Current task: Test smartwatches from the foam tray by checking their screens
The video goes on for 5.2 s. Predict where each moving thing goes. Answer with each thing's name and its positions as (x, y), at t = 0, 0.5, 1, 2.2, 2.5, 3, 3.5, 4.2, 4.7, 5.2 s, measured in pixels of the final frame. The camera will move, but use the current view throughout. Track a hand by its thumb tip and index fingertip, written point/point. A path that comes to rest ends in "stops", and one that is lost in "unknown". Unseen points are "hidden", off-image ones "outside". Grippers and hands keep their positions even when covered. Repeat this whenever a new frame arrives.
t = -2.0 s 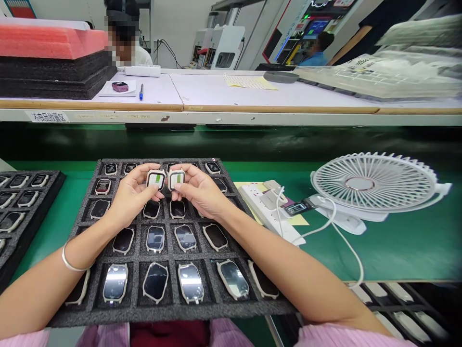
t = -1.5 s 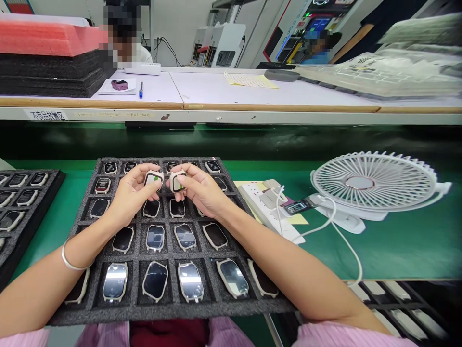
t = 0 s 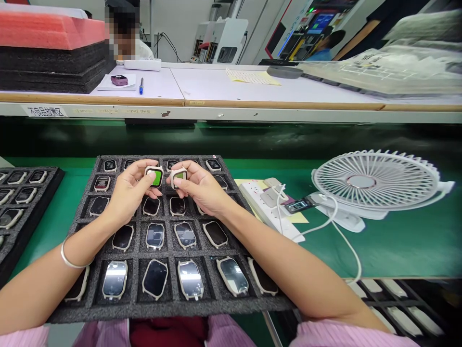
silver square smartwatch: (178, 177) (179, 174) (176, 176) (179, 179) (176, 175) (175, 173) (171, 184) (171, 184) hidden hidden
silver square smartwatch: hidden hidden hidden hidden hidden hidden hidden (170, 164) (145, 183) (145, 185)
silver square smartwatch: (220, 181) (220, 181) (220, 181) (220, 181) (220, 181) (220, 181) (216, 183) (197, 168) (161, 187) (162, 183)
left hand: (159, 173)/(156, 164) (161, 183)/(158, 160) (156, 171)/(156, 162) (162, 176)/(158, 167) (162, 187)/(157, 162) (156, 180)/(151, 160) (159, 188)/(155, 170) (183, 160)/(174, 160) (154, 187)/(151, 175) (154, 189)/(150, 175)
right hand: (172, 180)/(173, 170) (172, 186)/(175, 165) (177, 171)/(172, 166) (175, 175)/(172, 171) (185, 184)/(172, 166) (172, 185)/(169, 166) (204, 168)/(203, 167) (186, 167)/(192, 164) (164, 190)/(158, 176) (169, 189)/(158, 174)

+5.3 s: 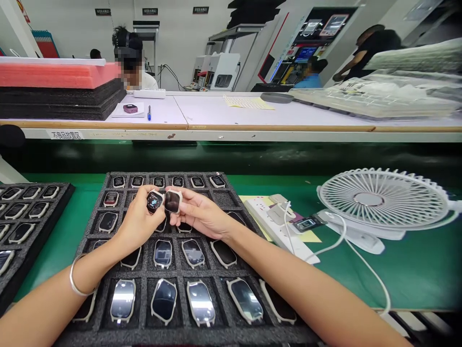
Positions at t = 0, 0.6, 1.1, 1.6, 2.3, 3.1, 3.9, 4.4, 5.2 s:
silver square smartwatch: (154, 201) (152, 199) (152, 199) (153, 199) (153, 198) (154, 198) (159, 199) (162, 200) (163, 202)
silver square smartwatch: (173, 201) (174, 203) (174, 203) (174, 203) (175, 202) (175, 202) (181, 196) (184, 196) (184, 197)
left hand: (163, 206)/(159, 193) (164, 203)/(159, 191) (164, 202)/(159, 190) (164, 202)/(159, 190) (164, 203)/(160, 190) (163, 203)/(160, 189) (160, 191)/(159, 185) (165, 203)/(162, 190) (168, 204)/(163, 192)
right hand: (179, 205)/(165, 190) (180, 207)/(165, 190) (182, 207)/(166, 190) (181, 207)/(167, 190) (182, 207)/(167, 190) (182, 207)/(167, 190) (183, 186)/(175, 184) (183, 203)/(179, 186) (181, 205)/(178, 187)

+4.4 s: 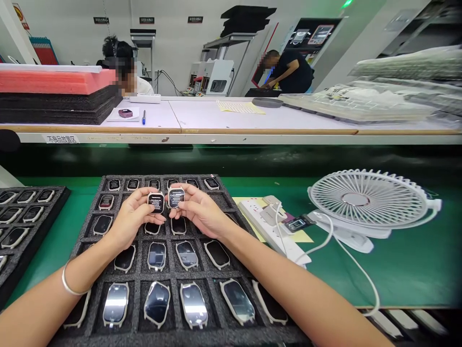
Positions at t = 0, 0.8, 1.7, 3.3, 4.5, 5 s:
silver square smartwatch: (156, 202) (157, 204) (158, 202) (157, 204) (144, 191) (155, 195)
silver square smartwatch: (176, 198) (176, 199) (177, 198) (175, 202) (208, 279) (179, 192)
left hand: (158, 205)/(156, 193) (161, 206)/(156, 195) (165, 211)/(158, 194) (162, 204)/(159, 194) (159, 202)/(150, 173) (159, 197)/(155, 183)
right hand: (176, 205)/(172, 188) (174, 207)/(171, 189) (173, 211)/(172, 189) (173, 206)/(170, 193) (194, 290)/(169, 249) (182, 186)/(176, 182)

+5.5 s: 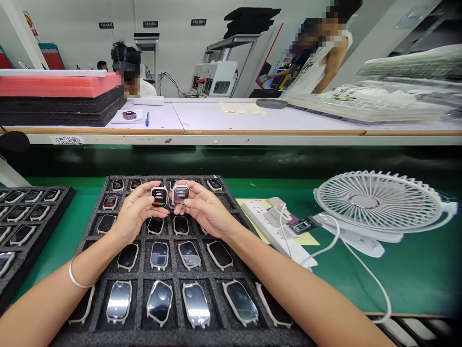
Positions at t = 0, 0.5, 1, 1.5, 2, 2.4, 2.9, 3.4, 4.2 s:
left hand: (157, 196)/(159, 184) (160, 201)/(161, 183) (167, 207)/(161, 183) (167, 205)/(160, 182) (165, 205)/(158, 181) (164, 206)/(159, 182) (166, 205)/(160, 183) (165, 204)/(165, 185) (161, 203)/(163, 183)

